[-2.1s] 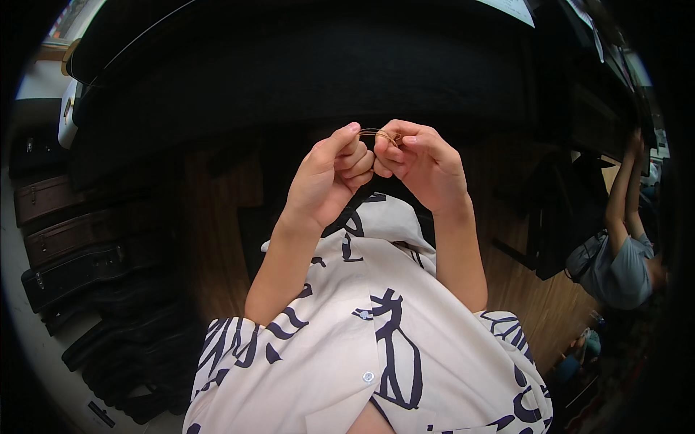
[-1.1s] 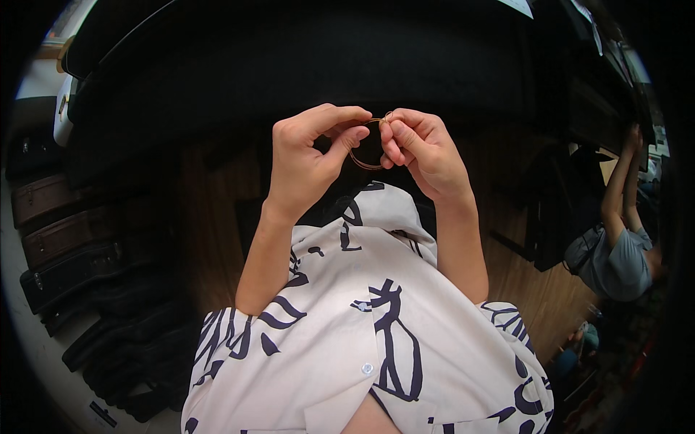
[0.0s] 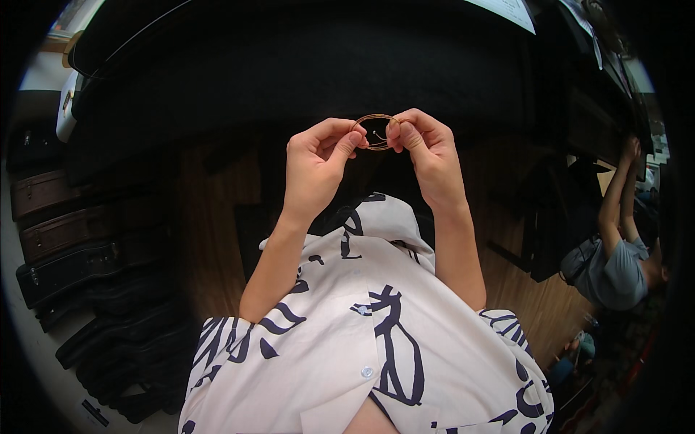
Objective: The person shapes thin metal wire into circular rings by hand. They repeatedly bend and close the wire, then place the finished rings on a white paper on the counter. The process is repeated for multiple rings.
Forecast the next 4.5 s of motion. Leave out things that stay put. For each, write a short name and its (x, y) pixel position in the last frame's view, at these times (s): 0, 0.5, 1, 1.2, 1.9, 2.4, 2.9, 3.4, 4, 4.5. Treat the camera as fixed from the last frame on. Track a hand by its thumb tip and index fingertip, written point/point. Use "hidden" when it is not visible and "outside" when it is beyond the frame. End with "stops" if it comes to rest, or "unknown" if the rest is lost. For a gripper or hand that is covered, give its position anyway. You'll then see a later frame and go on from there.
thin copper-colored wire: (376, 131) (381, 129) (378, 125) (379, 121) (382, 121) (380, 121) (380, 132) (384, 129) (396, 154) (395, 157)
left hand: (362, 134)/(365, 131) (372, 142)/(373, 132) (361, 130)/(359, 124) (374, 138)/(371, 132) (372, 141)/(369, 122) (372, 146)/(370, 125) (379, 161)/(377, 136) (391, 154)/(389, 145) (386, 139)/(400, 130) (398, 147)/(400, 153)
right hand: (398, 123)/(388, 133) (410, 118)/(394, 125) (407, 117)/(395, 128) (408, 119)/(395, 128) (412, 116)/(402, 128) (413, 115)/(403, 128) (413, 117)/(402, 131) (405, 125)/(395, 131) (409, 141)/(401, 142) (408, 142)/(404, 142)

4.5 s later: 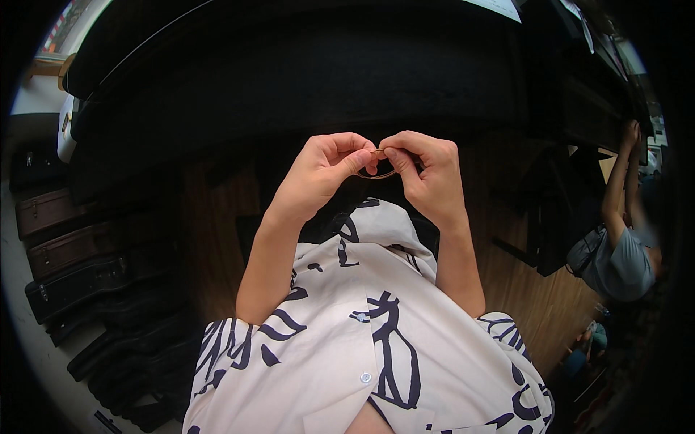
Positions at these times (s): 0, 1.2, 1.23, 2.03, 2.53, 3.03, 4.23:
thin copper-colored wire: (376, 164) (423, 93) (423, 92) (432, 97) (418, 94) (428, 97) (425, 88)
left hand: (377, 154)/(380, 160) (410, 84)/(412, 76) (409, 82)/(411, 77) (411, 67)/(419, 89) (399, 62)/(410, 85) (405, 69)/(416, 90) (401, 66)/(414, 83)
right hand: (388, 148)/(384, 148) (443, 86)/(439, 87) (442, 85)/(437, 87) (462, 98)/(451, 100) (435, 106)/(432, 99) (446, 100)/(441, 91) (440, 97)/(438, 81)

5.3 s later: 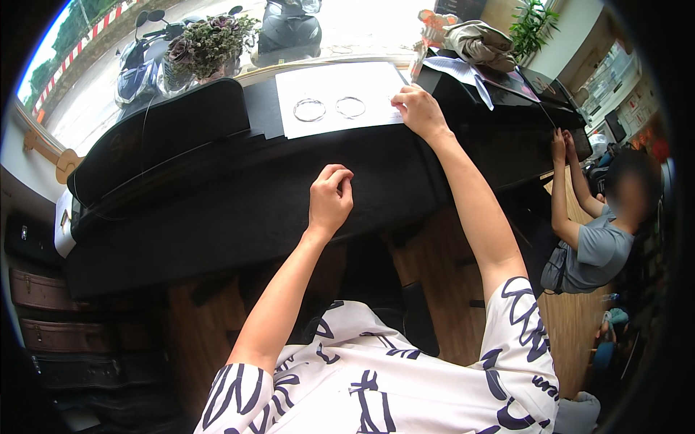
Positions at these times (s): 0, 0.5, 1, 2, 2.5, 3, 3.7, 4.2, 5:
thin copper-colored wire: (391, 105) (389, 152) (341, 230) (339, 311) (353, 313) (337, 274) (303, 261) (321, 267) (286, 268)
left hand: (347, 177)/(352, 175) (361, 180)/(354, 153) (318, 226)/(335, 242) (334, 304)/(339, 304) (323, 295)/(332, 294) (332, 281)/(330, 277) (278, 257)/(289, 258) (281, 261)/(287, 263) (196, 271)/(202, 279)
right hand: (400, 102)/(395, 102) (409, 163)/(404, 162) (367, 239)/(361, 246) (344, 306)/(351, 314) (351, 305)/(360, 313) (345, 269)/(339, 276) (345, 263)/(334, 268) (378, 238)/(373, 256) (397, 241)/(395, 242)

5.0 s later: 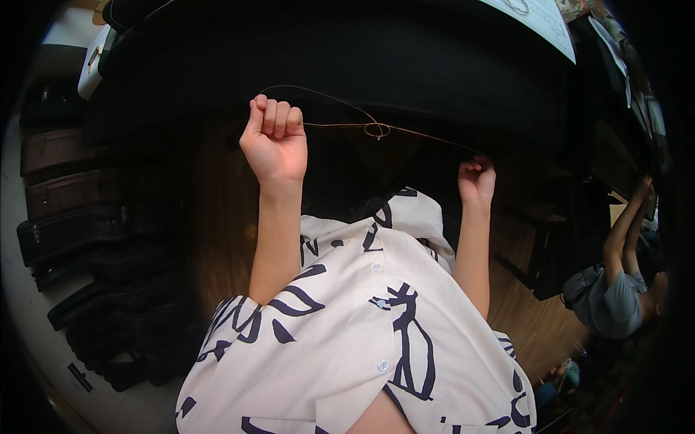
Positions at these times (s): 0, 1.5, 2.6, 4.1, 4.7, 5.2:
thin copper-colored wire: (367, 126) (325, 150) (299, 144) (394, 171) (383, 187) (375, 184)
left hand: (253, 97)/(259, 108) (222, 109)/(235, 121) (189, 132)/(203, 138) (348, 169)/(346, 175) (361, 144)/(370, 153) (361, 151)/(365, 152)
right hand: (484, 155)/(483, 155) (363, 151)/(361, 149) (395, 147)/(387, 160) (489, 124)/(483, 164) (438, 163)/(422, 202) (476, 175)/(471, 219)

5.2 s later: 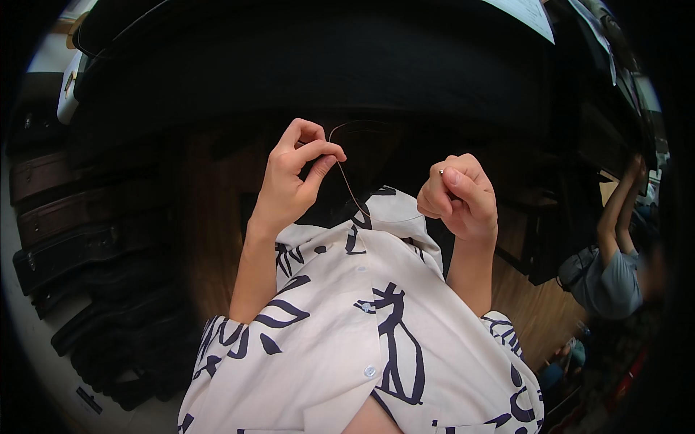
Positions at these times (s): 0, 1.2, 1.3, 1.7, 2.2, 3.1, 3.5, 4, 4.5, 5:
thin copper-colored wire: (350, 189) (386, 204) (383, 205) (399, 157) (413, 139) (405, 156) (413, 145) (413, 138) (365, 108) (422, 116)
left hand: (335, 156)/(339, 156) (383, 179)/(396, 174) (381, 176)/(391, 173) (392, 186)/(398, 181) (402, 179)/(422, 171) (388, 141)/(380, 142) (394, 149)/(393, 151) (378, 132)/(396, 186) (270, 92)/(293, 123) (342, 136)/(333, 136)
right hand: (453, 171)/(452, 216) (390, 182)/(374, 187) (390, 174)/(378, 174) (405, 148)/(371, 179) (421, 159)/(424, 173) (428, 157)/(439, 187) (441, 150)/(444, 171) (439, 158)/(441, 174) (443, 183)/(454, 223) (462, 214)/(444, 249)

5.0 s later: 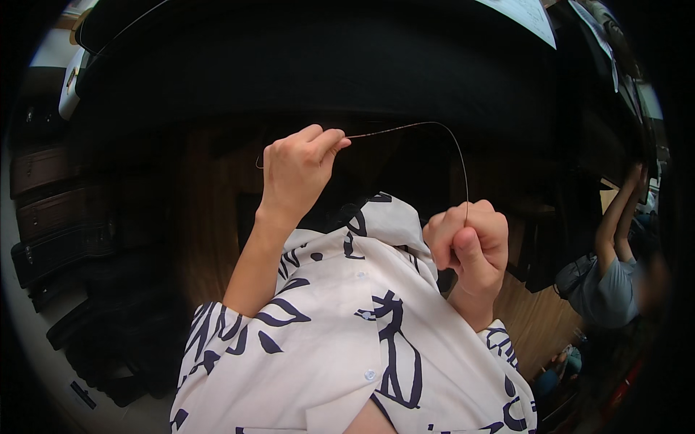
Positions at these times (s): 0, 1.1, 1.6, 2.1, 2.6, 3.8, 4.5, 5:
thin copper-colored wire: (424, 124) (371, 161) (407, 170) (410, 170) (403, 172) (410, 172) (400, 172) (391, 198)
left hand: (340, 142)/(332, 142) (349, 163)/(346, 165) (368, 204)/(369, 201) (377, 208)/(377, 203) (370, 204)/(366, 202) (383, 218)/(386, 214) (379, 213)/(372, 218) (360, 179)/(368, 190)
right hand: (461, 229)/(442, 262) (414, 213)/(399, 249) (398, 191)/(367, 199) (396, 182)/(368, 172) (382, 192)/(390, 207) (400, 191)/(369, 185) (374, 191)/(373, 196) (412, 200)/(424, 227)

